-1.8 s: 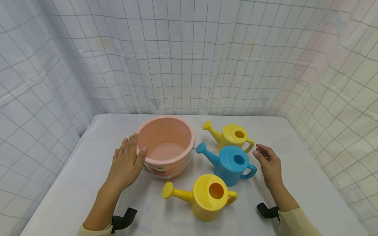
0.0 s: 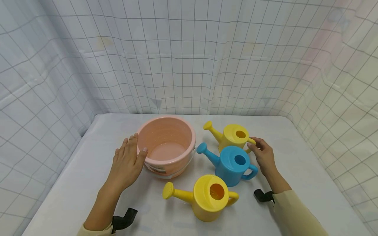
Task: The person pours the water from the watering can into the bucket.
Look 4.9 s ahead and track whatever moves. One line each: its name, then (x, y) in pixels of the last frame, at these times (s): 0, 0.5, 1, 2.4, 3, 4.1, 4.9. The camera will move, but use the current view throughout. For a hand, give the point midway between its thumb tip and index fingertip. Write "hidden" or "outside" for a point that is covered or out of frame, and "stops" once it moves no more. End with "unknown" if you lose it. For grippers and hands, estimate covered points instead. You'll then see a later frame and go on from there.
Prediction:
yellow watering can: (234, 138) (234, 138) (234, 139) (236, 138) (239, 137) (244, 130) (244, 125)
right hand: (242, 140) (241, 140) (240, 141) (243, 140) (245, 139) (253, 127) (255, 122)

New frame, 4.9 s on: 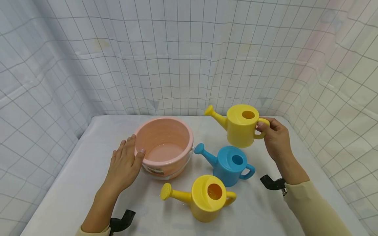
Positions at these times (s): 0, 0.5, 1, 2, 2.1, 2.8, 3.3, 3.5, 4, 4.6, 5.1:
yellow watering can: (242, 125) (239, 125) (235, 127) (227, 129) (226, 129) (223, 127) (223, 125) (223, 123) (222, 122) stops
right hand: (252, 121) (250, 120) (245, 120) (236, 119) (235, 119) (230, 116) (228, 112) (227, 111) (225, 109) (222, 107) (220, 105)

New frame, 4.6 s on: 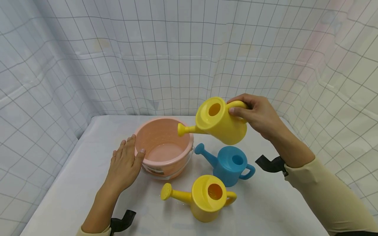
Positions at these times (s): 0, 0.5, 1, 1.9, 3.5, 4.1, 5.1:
yellow watering can: (221, 121) (221, 120) (221, 119) (219, 118) (215, 117) stops
right hand: (222, 107) (220, 105) (219, 105) (217, 104) (211, 102) (210, 101) (208, 100)

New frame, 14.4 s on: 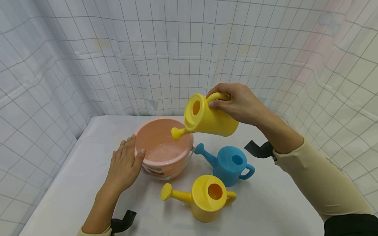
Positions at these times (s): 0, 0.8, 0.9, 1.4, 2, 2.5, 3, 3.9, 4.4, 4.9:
yellow watering can: (211, 115) (212, 115) (213, 115) (215, 115) (218, 117) (219, 117) (220, 116) (224, 116) (227, 119) (228, 125)
right hand: (203, 101) (206, 101) (207, 101) (213, 101) (220, 102) (224, 103) (228, 104) (233, 107) (235, 113) (237, 119)

